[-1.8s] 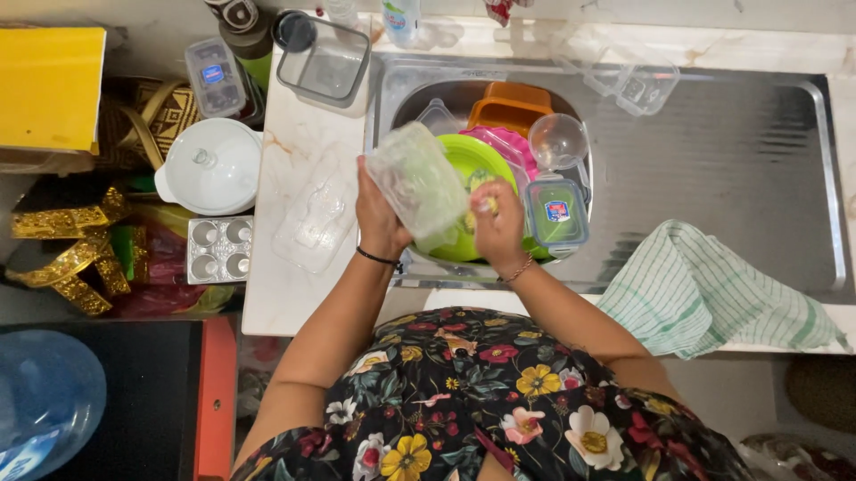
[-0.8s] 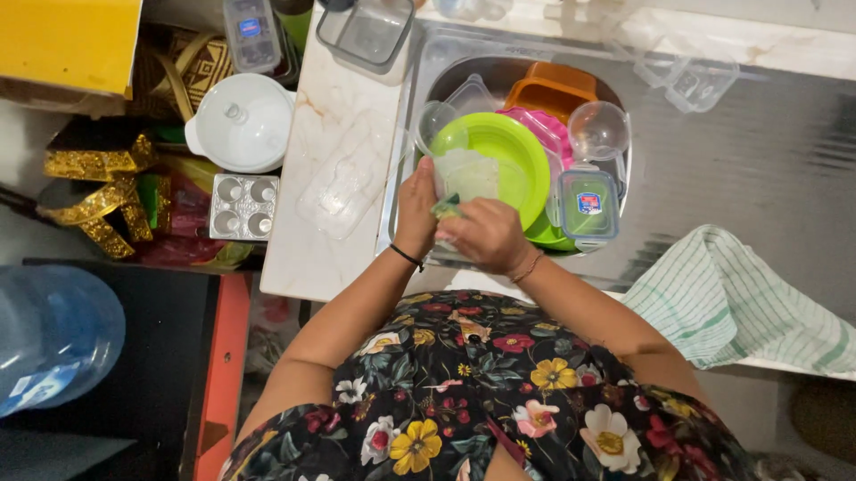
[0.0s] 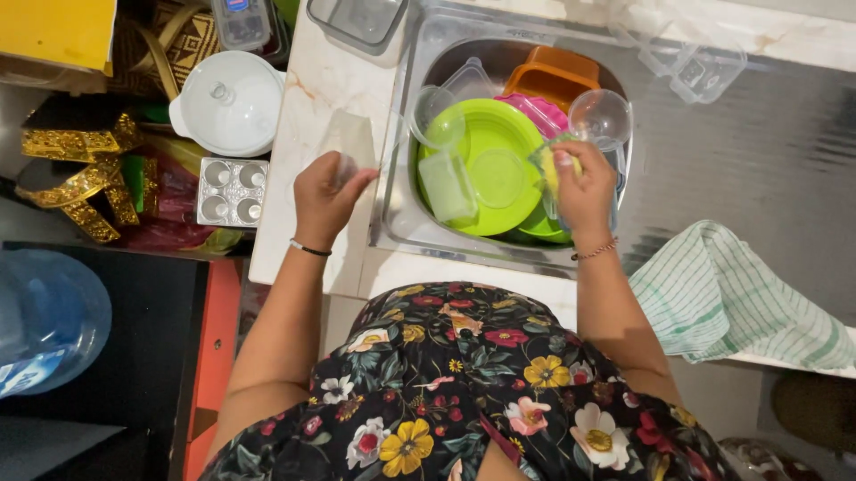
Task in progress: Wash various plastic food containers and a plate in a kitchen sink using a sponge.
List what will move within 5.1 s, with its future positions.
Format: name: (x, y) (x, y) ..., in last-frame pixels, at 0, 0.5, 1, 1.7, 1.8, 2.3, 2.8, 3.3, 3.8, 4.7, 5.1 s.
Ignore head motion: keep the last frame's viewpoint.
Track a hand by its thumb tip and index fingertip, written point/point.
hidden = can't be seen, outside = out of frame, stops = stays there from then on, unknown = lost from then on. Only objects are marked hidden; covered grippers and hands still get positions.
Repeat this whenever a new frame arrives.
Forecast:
clear square plastic container: (348, 150) (341, 185) (280, 176) stops
yellow and green sponge: (551, 166) (546, 188) (572, 211) (494, 188) (482, 185) (418, 166) (417, 183) (413, 176) (435, 189) (479, 133) (467, 156)
clear round plastic cup: (436, 118) (436, 118) (430, 96) (451, 168) (448, 186) (418, 182) (424, 187) (419, 198) (426, 168) (445, 164) (425, 151)
left hand: (376, 172)/(340, 182) (388, 204)/(360, 187) (414, 103)/(389, 87) (435, 162)/(429, 153) (437, 173)/(435, 153) (397, 154)/(427, 144) (403, 163)/(423, 147) (399, 163)/(421, 150) (397, 155)/(417, 140) (425, 165)/(432, 181) (394, 150)/(402, 159)
right hand: (560, 153)/(556, 147) (544, 179)/(546, 173) (568, 200)/(577, 182) (458, 169)/(461, 165) (449, 179)/(454, 177) (431, 194)/(426, 138) (418, 201)/(409, 169) (420, 195)/(415, 166) (424, 210)/(422, 180) (460, 133)/(469, 128) (443, 162)/(456, 149)

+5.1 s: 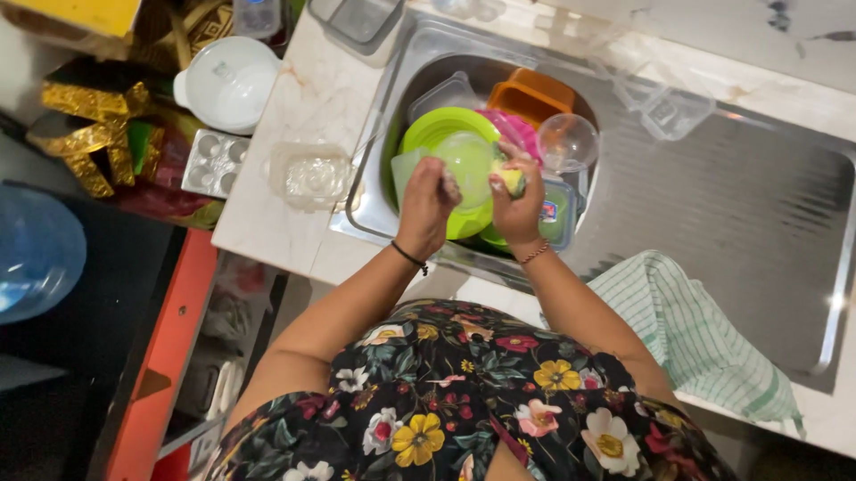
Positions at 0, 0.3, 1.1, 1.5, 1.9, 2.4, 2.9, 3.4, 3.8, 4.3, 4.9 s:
yellow and green sponge: (508, 178) (504, 182) (547, 182) (541, 187) (541, 193) (525, 190) (506, 184) (485, 178) (481, 184) (475, 192) (469, 201)
clear round plastic cup: (465, 168) (463, 176) (320, 167) (326, 174) stops
clear rectangular plastic container: (407, 174) (407, 174) (407, 174) (422, 177) (430, 178) (436, 148) (487, 189) (479, 179) (491, 191) (482, 188) (467, 174)
left hand: (434, 163)/(440, 172) (435, 169)/(443, 179) (363, 190)/(346, 161) (446, 204)/(422, 159) (440, 185)/(413, 132) (428, 161)/(405, 104) (466, 179)/(476, 159) (443, 161)/(482, 157) (455, 167)/(494, 163) (448, 172)/(481, 163) (435, 162)/(467, 168)
right hand: (485, 180)/(499, 169) (488, 183)/(500, 171) (535, 180)/(541, 175) (528, 185)/(534, 179) (529, 191)/(535, 186) (518, 191)/(527, 174) (486, 186)/(486, 166) (480, 202)/(474, 146) (488, 209)/(473, 197) (463, 207)/(468, 200) (459, 225)/(452, 181)

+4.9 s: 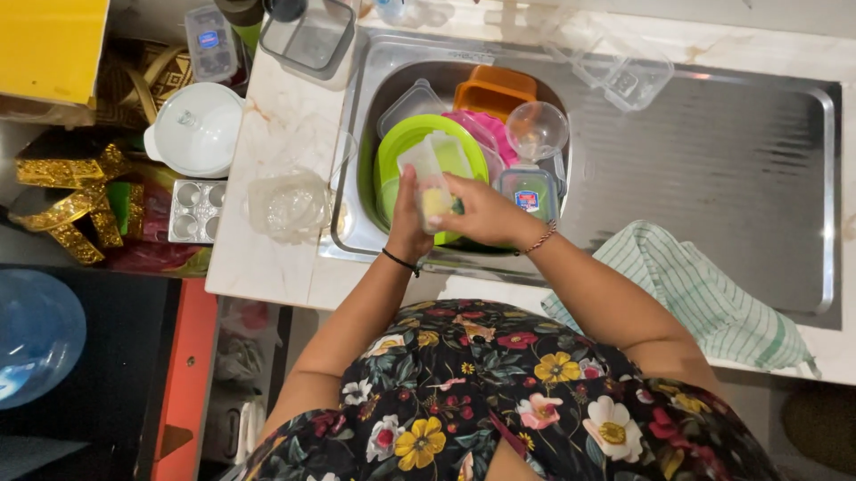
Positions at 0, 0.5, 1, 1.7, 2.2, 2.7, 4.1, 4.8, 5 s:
yellow and green sponge: (440, 203) (496, 166) (490, 162) (447, 165) (435, 189) (437, 185) (424, 168) (435, 176) (460, 185)
clear rectangular plastic container: (436, 176) (462, 207) (452, 201) (452, 183) (437, 172) (439, 179) (436, 233) (446, 239) (467, 247)
dark green scouring pad: hidden hidden hidden hidden hidden hidden hidden (501, 135) (415, 37)
left hand: (403, 171)/(436, 170) (424, 184)/(424, 195) (429, 190)/(427, 204) (420, 174)/(426, 191) (387, 168)/(403, 160) (387, 171)/(405, 165) (420, 187)/(421, 178) (424, 191)/(425, 196) (450, 201)/(445, 213)
right hand: (434, 228)/(420, 187) (481, 191)/(478, 181) (470, 162)/(480, 156) (443, 198)/(428, 189) (438, 222)/(424, 219) (433, 210)/(425, 198) (441, 174)/(421, 146) (489, 95)/(474, 101) outside

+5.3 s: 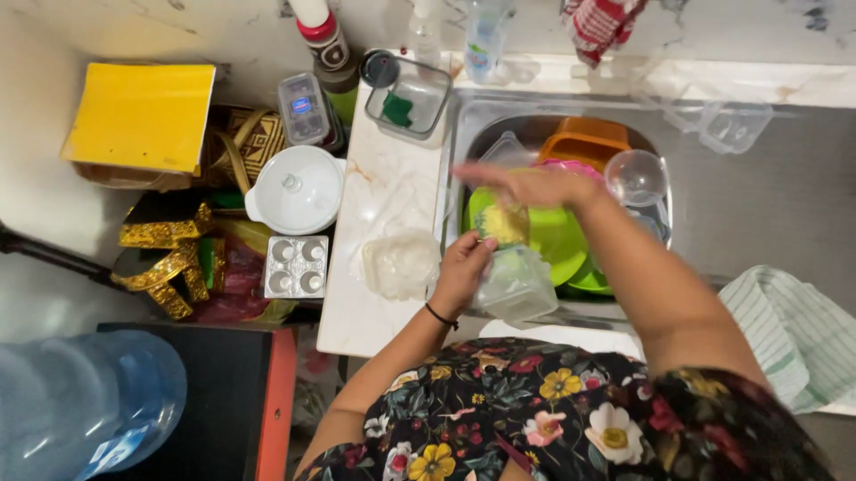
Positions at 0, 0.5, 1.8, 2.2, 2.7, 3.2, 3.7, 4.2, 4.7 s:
yellow and green sponge: (502, 222) (558, 185) (516, 227) (562, 209) (540, 222) (539, 231) (570, 225) (569, 236) (616, 239)
clear rectangular plastic container: (515, 282) (524, 268) (475, 191) (503, 214) (503, 230) (503, 234) (467, 189) (397, 184) (401, 178)
left hand: (494, 241)/(491, 251) (512, 237)/(509, 239) (424, 201)/(444, 190) (443, 200)/(466, 191) (467, 211)/(478, 221) (474, 216)/(483, 228) (463, 205)/(446, 203) (410, 197)/(402, 190) (429, 192)/(415, 181)
right hand: (501, 206)/(457, 170) (549, 196)/(554, 161) (502, 240)/(510, 238) (562, 207)/(565, 204) (520, 231)/(529, 228) (534, 221)/(538, 219) (565, 222)/(563, 222) (565, 230)/(566, 228) (613, 235)/(611, 233)

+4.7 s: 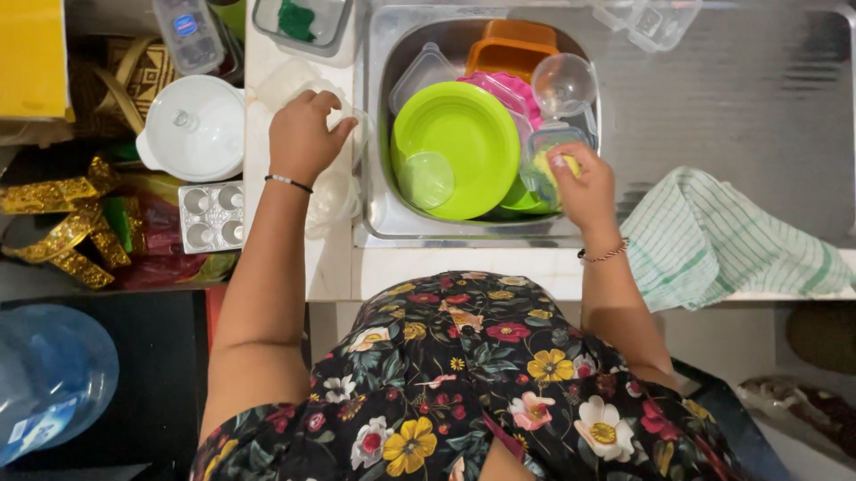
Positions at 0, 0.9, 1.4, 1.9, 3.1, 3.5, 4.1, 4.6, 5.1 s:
yellow and green sponge: (556, 164) (560, 143) outside hidden outside outside outside outside outside
clear rectangular plastic container: (314, 107) (251, 53) stops
left hand: (353, 123)/(335, 110) (434, 116)/(420, 88) outside outside outside outside (442, 17)/(443, 2) outside (443, 6)/(445, 27)
right hand: (553, 160)/(552, 158) (540, 142)/(543, 136) outside outside outside outside outside outside unknown

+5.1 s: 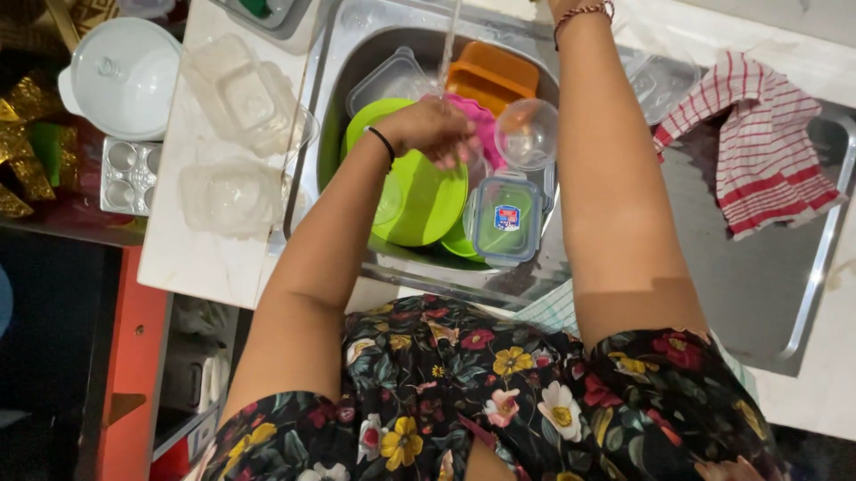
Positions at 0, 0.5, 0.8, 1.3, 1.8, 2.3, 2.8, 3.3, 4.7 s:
yellow and green sponge: outside outside outside (567, 64) (566, 219) (488, 228) (405, 216) (434, 239) (426, 260)
small clear round lid: (385, 200) (385, 200) (385, 200) (385, 200) (367, 238) (389, 275) (402, 273) (439, 356) (421, 312)
left hand: (469, 117)/(466, 136) (436, 88)/(448, 93) (421, 118)/(432, 115) (370, 180)/(369, 163) (372, 219)/(367, 180) (385, 207)/(389, 203) (383, 191)/(410, 172) (380, 199)/(447, 183) (369, 189)/(405, 190)

